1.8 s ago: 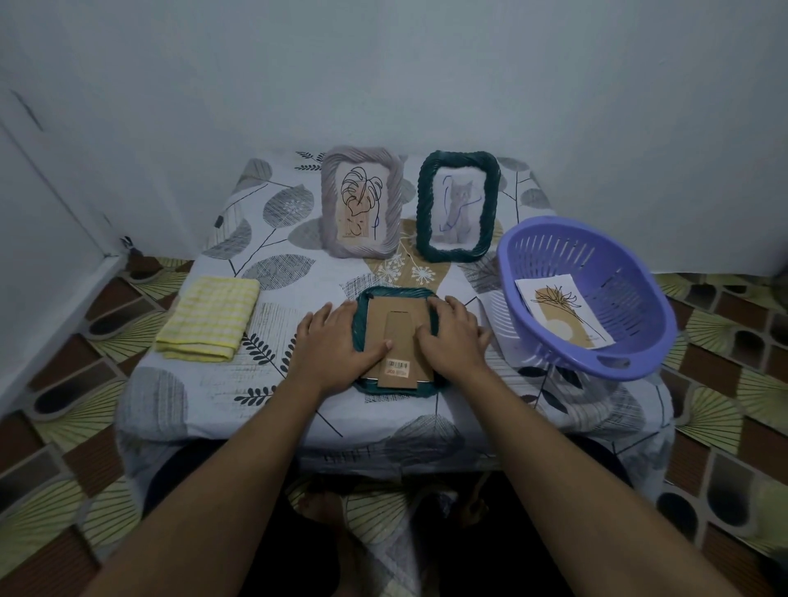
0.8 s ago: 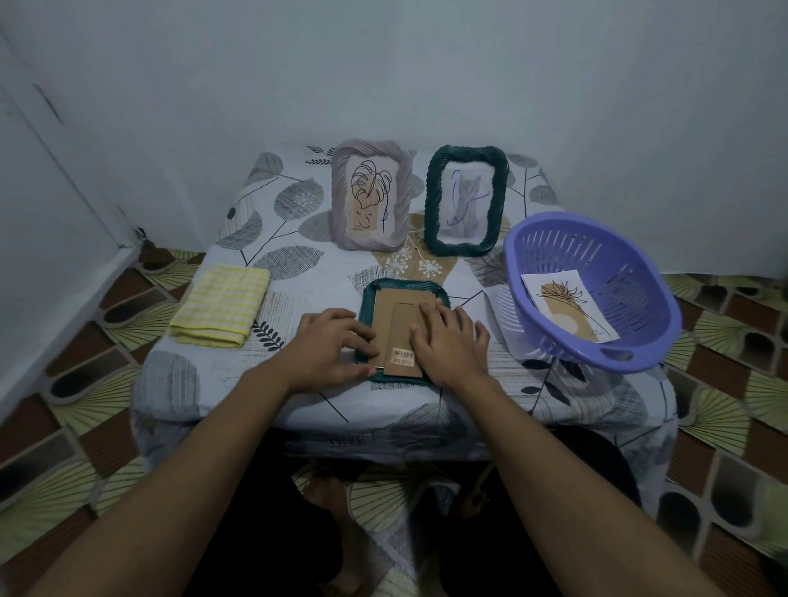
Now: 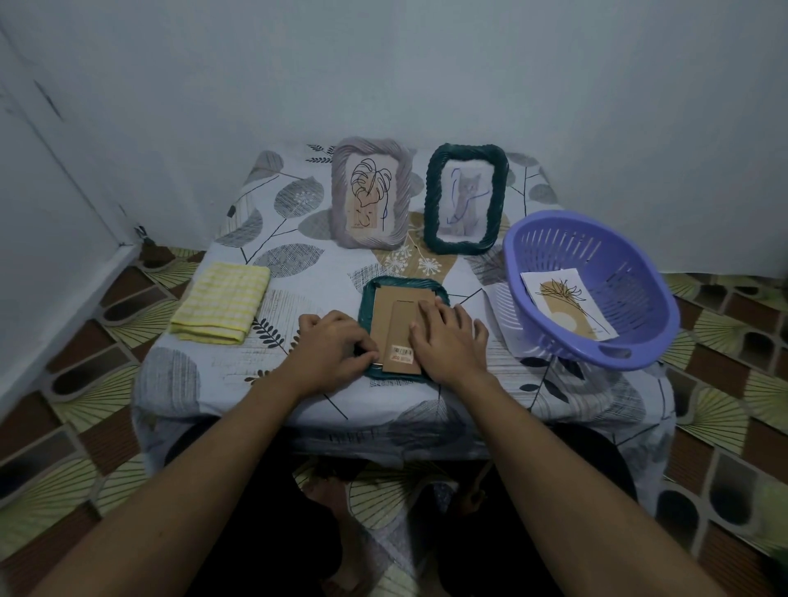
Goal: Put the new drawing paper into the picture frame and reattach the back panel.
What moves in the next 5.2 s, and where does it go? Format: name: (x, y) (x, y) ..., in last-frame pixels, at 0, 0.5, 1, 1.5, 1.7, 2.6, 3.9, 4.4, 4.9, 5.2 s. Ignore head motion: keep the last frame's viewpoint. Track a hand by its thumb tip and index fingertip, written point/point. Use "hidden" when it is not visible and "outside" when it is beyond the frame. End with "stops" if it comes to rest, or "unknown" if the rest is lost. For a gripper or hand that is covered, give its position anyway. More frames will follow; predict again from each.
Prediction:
green picture frame with rose drawing: (404, 329) (404, 329) (404, 329) (404, 329) (404, 329) (404, 329) (395, 305) (411, 309) (376, 324) (374, 328)
left hand: (378, 354)/(374, 357) (390, 327)/(360, 292) (392, 329)/(359, 290) (391, 328)/(360, 292) (391, 328)/(360, 292) (392, 329)/(362, 305) (394, 266)/(404, 261) (366, 312)/(366, 308) (343, 321)/(331, 307) (343, 320)/(334, 325)
right hand: (415, 321)/(422, 300) (416, 322)/(422, 300) (435, 339)/(432, 329) (430, 360)/(449, 362) (433, 361)/(447, 359) (452, 329)/(435, 322) (420, 258)/(404, 263) (434, 279)/(426, 273) (407, 304)/(419, 299) (400, 311)/(418, 304)

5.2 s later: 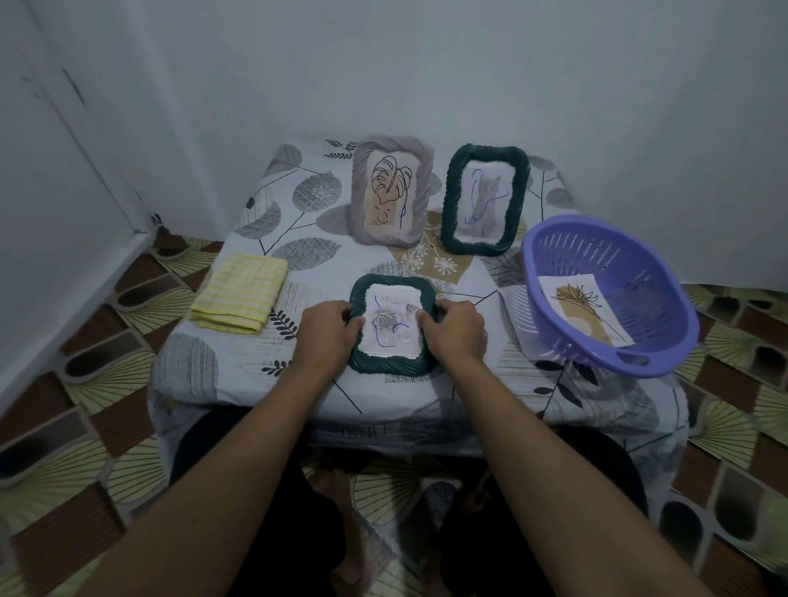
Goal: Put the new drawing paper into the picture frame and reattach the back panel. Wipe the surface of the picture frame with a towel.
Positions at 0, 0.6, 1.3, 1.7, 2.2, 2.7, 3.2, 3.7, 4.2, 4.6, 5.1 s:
green picture frame with rose drawing: (393, 324) (382, 325) (382, 325) (382, 325) (382, 325) (394, 324) (403, 321) (427, 282) (417, 290) (388, 298) (394, 296)
yellow checked towel: (240, 293) (238, 290) (251, 285) (308, 316) (315, 330) (310, 347) (307, 351) (356, 343) (354, 347) (323, 291) (347, 315)
left hand: (360, 315)/(350, 319) (231, 306)/(223, 293) (237, 259)/(239, 265) (278, 292)/(273, 275) (316, 260)/(317, 274) (283, 262)/(284, 264) (326, 278)/(331, 273) (440, 336)/(436, 286) (417, 353)/(431, 304) (383, 256)/(356, 216) (375, 262)/(364, 217)
right hand: (416, 308)/(433, 302) (304, 324)/(290, 311) (265, 307)/(269, 307) (334, 243)/(330, 253) (332, 226)/(329, 237) (418, 301)/(438, 293) (428, 302)/(435, 299) (467, 263)/(448, 255) (454, 267)/(440, 255) (425, 270)/(411, 257) (434, 268)/(408, 263)

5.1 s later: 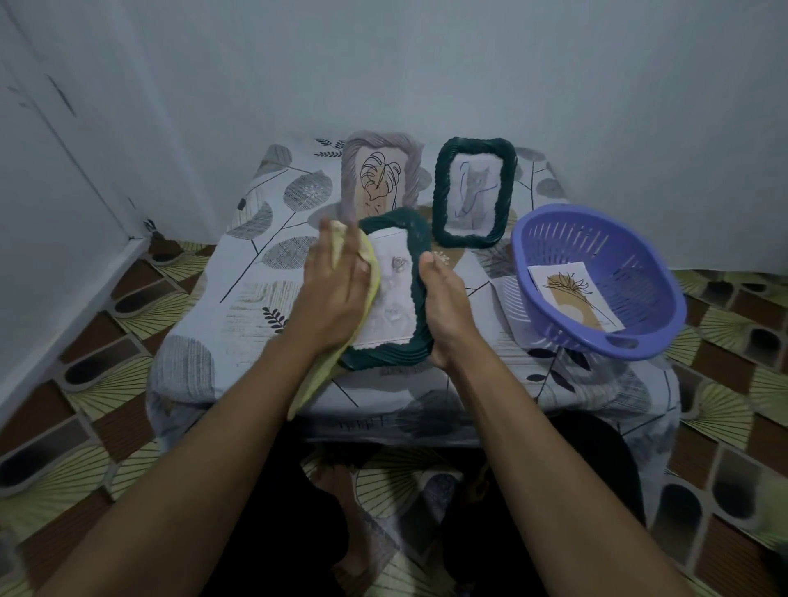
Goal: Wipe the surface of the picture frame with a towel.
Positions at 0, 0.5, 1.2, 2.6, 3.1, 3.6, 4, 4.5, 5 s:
green picture frame with rose drawing: (384, 289) (399, 281) (384, 298) (383, 295) (395, 281) (402, 323) (391, 282) (397, 286) (397, 289)
yellow checked towel: (339, 310) (345, 368) (341, 355) (322, 321) (327, 328) (317, 346) (335, 341) (327, 324) (330, 331)
left hand: (364, 256)/(352, 213) (348, 276)/(356, 293) (366, 275)/(325, 244) (376, 270)/(362, 226) (378, 309)/(385, 262) (362, 248)/(341, 279) (304, 240)/(318, 258) (424, 313)/(431, 262) (412, 288)/(383, 245)
right hand: (423, 260)/(397, 256) (446, 262)/(423, 256) (429, 277)/(406, 271) (421, 268)/(396, 264) (432, 248)/(407, 247) (417, 259)/(396, 277) (458, 255)/(433, 252) (458, 260)/(428, 263) (452, 253)/(422, 263)

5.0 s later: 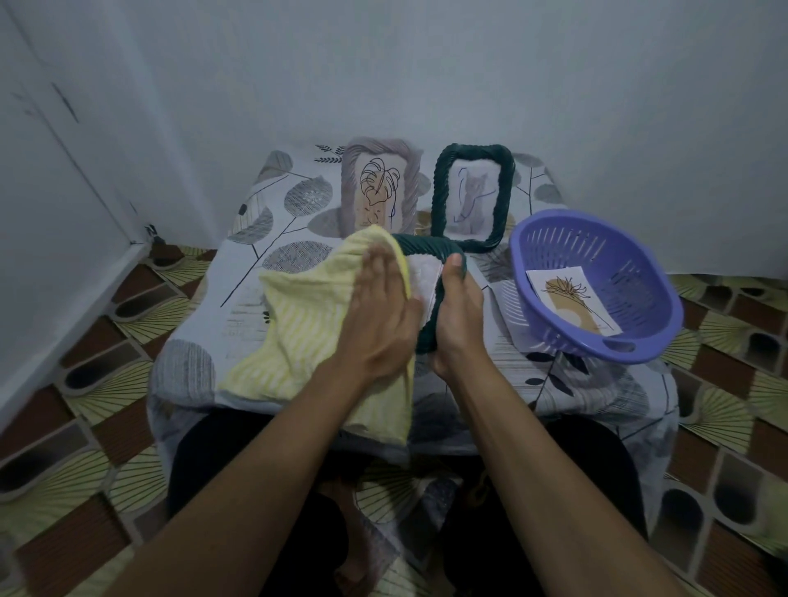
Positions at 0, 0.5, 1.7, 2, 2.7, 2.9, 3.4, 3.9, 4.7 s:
green picture frame with rose drawing: (396, 293) (394, 295) (380, 312) (381, 313) (401, 324) (410, 325) (403, 305) (411, 315) (407, 305)
yellow checked towel: (330, 335) (301, 332) (320, 364) (321, 366) (314, 359) (315, 367) (348, 364) (342, 360) (350, 342)
left hand: (411, 292)/(383, 250) (354, 257)/(334, 217) (315, 258)/(321, 291) (303, 259)/(322, 295) (390, 292)/(383, 268) (377, 278)/(352, 303) (370, 263)/(352, 267) (402, 327)/(389, 273) (416, 332)/(415, 279)
right hand: (451, 257)/(421, 268) (454, 263)/(425, 264) (444, 271)/(411, 272) (442, 273)/(409, 274) (436, 263)/(409, 280) (451, 250)/(425, 265) (449, 260)/(433, 259) (461, 268)/(436, 268) (454, 254)/(428, 253)

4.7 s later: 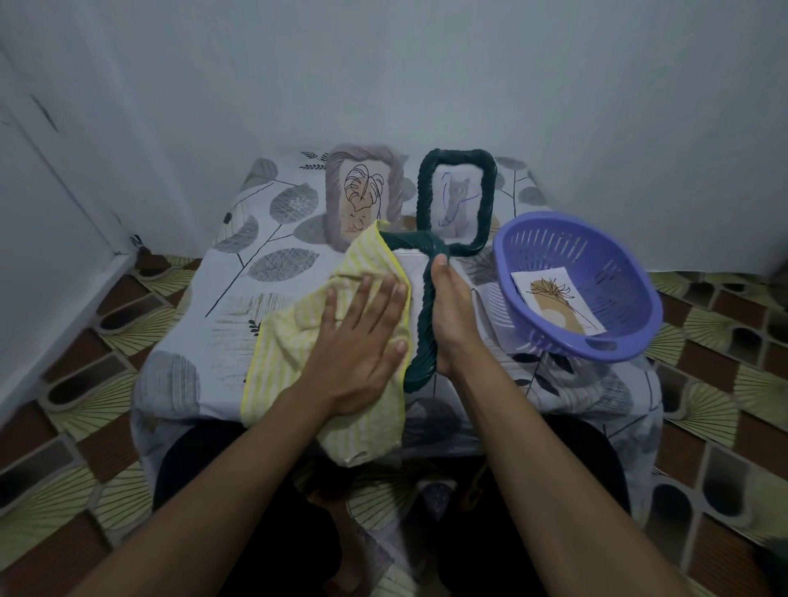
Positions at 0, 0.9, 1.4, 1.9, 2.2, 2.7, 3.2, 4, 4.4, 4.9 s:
green picture frame with rose drawing: (392, 310) (396, 316) (399, 332) (382, 297) (376, 305) (370, 316) (367, 315) (375, 297) (373, 292) (390, 290)
yellow checked towel: (335, 348) (348, 363) (344, 361) (349, 355) (344, 356) (340, 352) (345, 349) (341, 336) (326, 340) (337, 341)
left hand: (400, 337)/(399, 284) (365, 275)/(341, 243) (336, 254)/(328, 298) (331, 273)/(313, 269) (351, 280)/(309, 259) (381, 301)/(372, 252) (398, 294)/(404, 251) (392, 327)/(403, 285) (344, 271)/(316, 235) (371, 303)/(373, 261)
right hand: (436, 258)/(412, 258) (432, 261)/(404, 266) (430, 264)/(406, 290) (464, 253)/(446, 264) (451, 262)/(431, 267) (434, 265)/(407, 273) (424, 263)/(401, 268) (444, 250)/(418, 256) (438, 259)/(410, 264) (457, 272)/(423, 268)

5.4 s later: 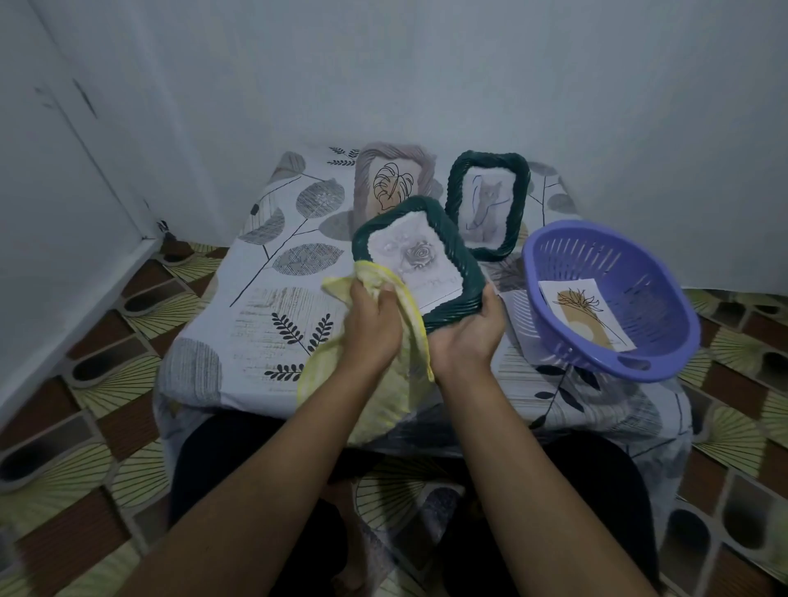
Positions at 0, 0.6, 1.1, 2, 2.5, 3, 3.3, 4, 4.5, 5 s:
green picture frame with rose drawing: (417, 263) (423, 289) (434, 276) (456, 293) (437, 292) (400, 305) (403, 308) (387, 298) (394, 310) (410, 295)
yellow checked towel: (373, 353) (353, 354) (358, 342) (363, 356) (313, 333) (283, 323) stops
left hand: (385, 284)/(361, 277) (365, 266)/(371, 272) (415, 313)/(413, 269) (385, 358)/(381, 311) (312, 322)/(313, 297) (305, 301)/(296, 269) (367, 313)/(370, 284) (367, 264)/(349, 252) (380, 273)/(340, 250) (419, 324)/(385, 286)
right hand: (475, 284)/(454, 261) (485, 269)/(441, 259) (486, 274)/(450, 262) (512, 287)/(486, 273) (499, 287)/(469, 273) (463, 283)/(428, 276) (453, 292)/(429, 289) (432, 307)/(417, 303) (425, 328)/(421, 311) (431, 320)/(431, 306)

